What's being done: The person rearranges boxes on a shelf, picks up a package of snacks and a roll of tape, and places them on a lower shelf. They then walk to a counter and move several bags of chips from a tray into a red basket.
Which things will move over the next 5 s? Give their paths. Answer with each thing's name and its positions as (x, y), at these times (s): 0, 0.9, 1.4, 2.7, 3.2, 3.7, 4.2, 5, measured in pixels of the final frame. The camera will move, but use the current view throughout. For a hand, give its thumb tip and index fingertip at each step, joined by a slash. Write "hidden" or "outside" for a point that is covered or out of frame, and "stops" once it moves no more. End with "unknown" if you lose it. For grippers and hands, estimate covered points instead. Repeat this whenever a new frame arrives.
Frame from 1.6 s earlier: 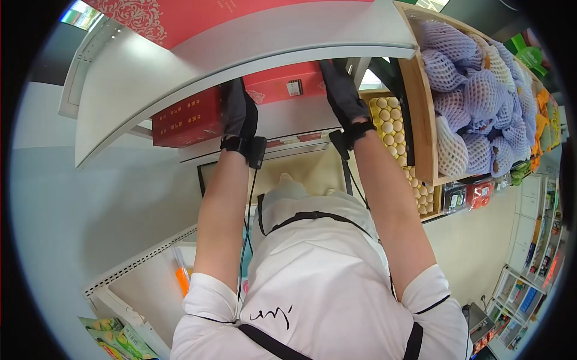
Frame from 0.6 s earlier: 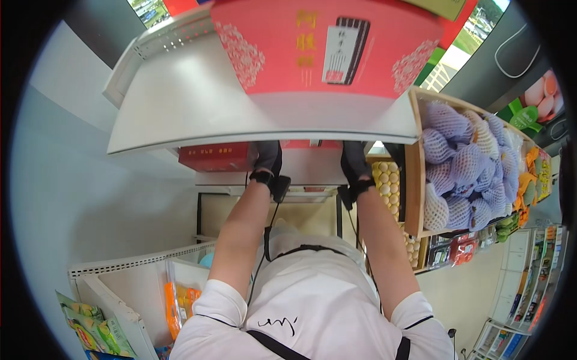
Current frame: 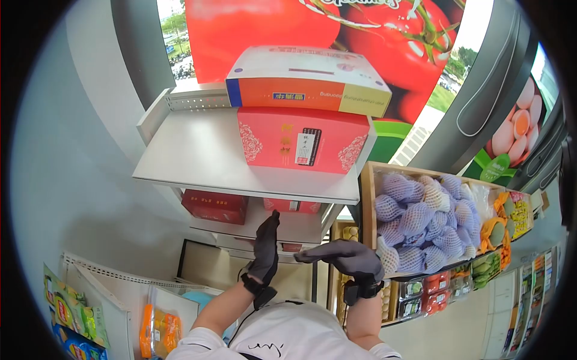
flat white box with orange and yellow sides: (308, 77) (310, 78) (280, 25) (190, 121) (191, 129) (185, 124) stops
left hand: (272, 223)/(275, 214) (223, 98)/(219, 82) (184, 92)/(179, 74) (140, 137)/(137, 129) (140, 131)/(135, 127) (139, 142)/(142, 153) (143, 141)/(145, 150) (188, 126)/(193, 109)
right hand: (338, 264)/(311, 251) (375, 111)/(391, 80) (388, 65)/(390, 43) (188, 158)/(216, 112) (185, 160)/(212, 121) (184, 164)/(196, 135) (182, 171)/(195, 140) (415, 137)/(414, 119)

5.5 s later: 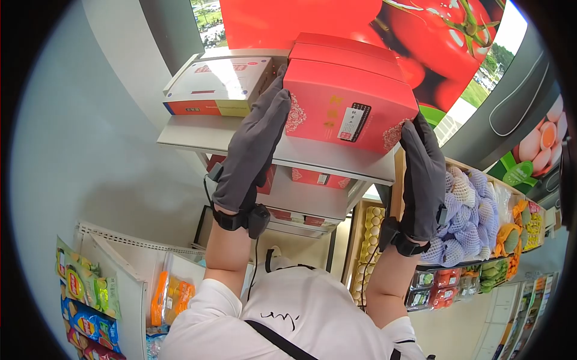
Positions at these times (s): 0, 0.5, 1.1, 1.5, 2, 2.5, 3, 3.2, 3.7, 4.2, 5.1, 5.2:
red gift box with white floral corners: (347, 110) (321, 123) (286, 213) (319, 197) (319, 185) (322, 185) stops
red gift box with white floral corners: (347, 59) (347, 59) (347, 59) (347, 59) (347, 59) (347, 59) (347, 59) (347, 59) (348, 85) (336, 84) (302, 191) (312, 181)
left hand: (279, 99)/(282, 87) (200, 171)/(212, 117) (245, 225)/(242, 216) (284, 193)/(282, 188) (290, 183)/(289, 177) (293, 181)/(291, 174) (287, 201)/(294, 189) (291, 197)/(303, 177) (281, 65)/(282, 55) (266, 122)/(253, 95) (269, 216)/(255, 204) (279, 203)/(266, 190)
right hand: (408, 128)/(413, 110) (407, 180)/(417, 140) (325, 222)/(324, 213) (345, 207)/(344, 204) (342, 200)/(339, 197) (341, 195)/(338, 194) (351, 237)/(331, 223) (466, 221)/(467, 176) (406, 112)/(407, 89) (406, 139)/(410, 112) (334, 210)/(339, 196) (342, 198)/(347, 186)

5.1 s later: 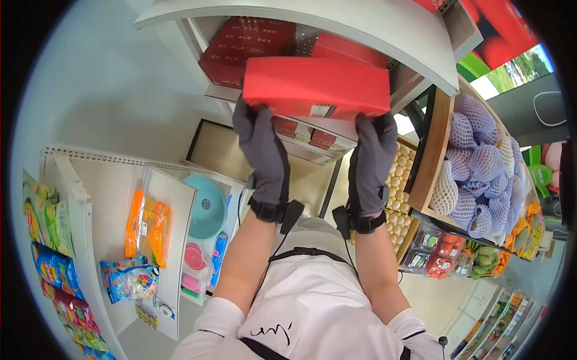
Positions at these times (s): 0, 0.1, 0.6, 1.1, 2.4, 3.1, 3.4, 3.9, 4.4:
red gift box with white floral corners: (316, 87) (331, 79) (344, 67) (348, 74) hidden hidden hidden hidden hidden
red gift box with white floral corners: hidden hidden hidden hidden hidden hidden outside hidden (135, 100)
left hand: (263, 109)/(247, 92) (281, 94)/(265, 76) (306, 45)/(307, 39) (307, 40)/(314, 45) (324, 100)/(329, 91) unknown
right hand: (362, 115)/(370, 99) (374, 102)/(381, 90) (379, 75)/(381, 66) (385, 76)/(382, 77) (343, 149)/(326, 115) (487, 1)/outside outside unknown

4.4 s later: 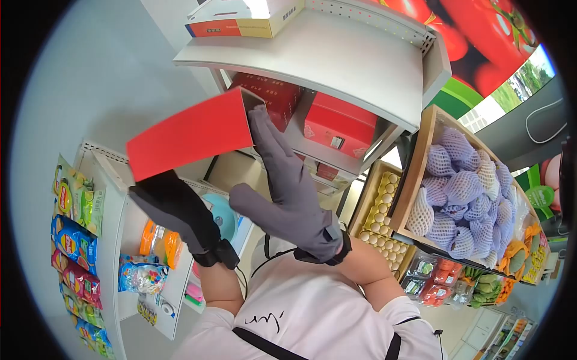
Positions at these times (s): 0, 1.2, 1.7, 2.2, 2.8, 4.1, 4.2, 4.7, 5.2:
red gift box with white floral corners: (191, 135) hidden hidden hidden hidden (343, 101) stops
left hand: (137, 187)/(141, 157) (303, 94)/(308, 96) (309, 103)/(309, 101) (311, 105)/(310, 100) (309, 107)/(308, 102) (254, 201)/(260, 192) (248, 214)/(255, 204) (223, 264)/(233, 253) (214, 300)/(221, 291)
right hand: (241, 187)/(256, 110) (369, 123)/(371, 120) (371, 130)/(371, 129) (370, 129)/(369, 126) (365, 134)/(368, 132) (323, 202)/(331, 186) (316, 209)/(324, 191) (275, 245)/(280, 225) (256, 300)/(260, 285)

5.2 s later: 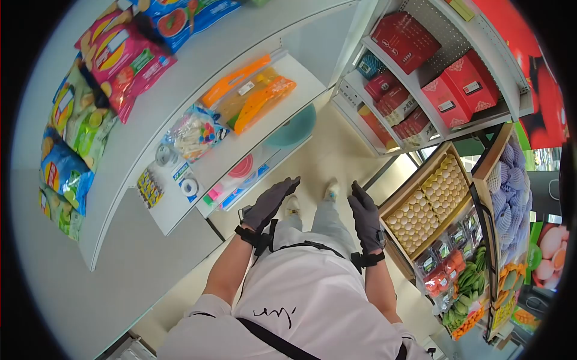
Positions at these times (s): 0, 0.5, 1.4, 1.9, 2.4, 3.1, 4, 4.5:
orange and clear snack package: (250, 92) (250, 92) (250, 92) (250, 92) (272, 106) (285, 103) (269, 112) (195, 212)
left hand: (287, 186)/(297, 180) (293, 205)/(304, 200) (176, 196)/(176, 182) (242, 139)/(238, 140) (238, 119)/(239, 125) (230, 127)/(241, 132) (239, 135)/(251, 127) (189, 245)/(196, 235)
right hand: (351, 198)/(356, 185) (358, 220)/(357, 205) (380, 132)/(382, 117) (290, 80)/(294, 82) (290, 70)/(285, 74) (310, 95)/(306, 93) (318, 82)/(297, 79) (215, 184)/(213, 183)

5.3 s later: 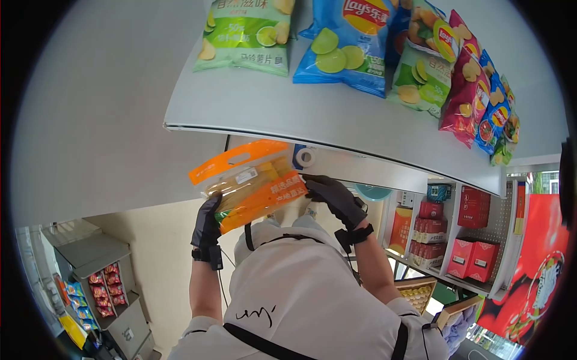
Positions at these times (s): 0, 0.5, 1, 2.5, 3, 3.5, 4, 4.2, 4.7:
orange and clear snack package: (250, 184) (234, 187) (238, 188) (298, 182) (272, 175) (259, 173) (261, 175) (276, 180) (297, 182)
white grip tape roll on blue card: (305, 157) (300, 158) (334, 184) hidden (427, 165) (427, 165) hidden hidden hidden
clear tape roll: hidden hidden hidden hidden hidden hidden (392, 174) (417, 175) hidden
left hand: (217, 195)/(225, 192) (205, 207)/(211, 202) (205, 201)/(214, 195) (271, 208)/(273, 199) (245, 207)/(249, 199) (235, 204)/(238, 197) (238, 202)/(244, 198) (255, 207)/(257, 201) (282, 210)/(280, 203)
right hand: (309, 181)/(306, 180) (298, 165)/(303, 159) (332, 194)/(334, 180) (421, 170)/(416, 166) (317, 125)/(314, 118) (318, 120)/(315, 111) (398, 184)/(393, 170) (416, 182)/(415, 171) (417, 166)/(416, 164)

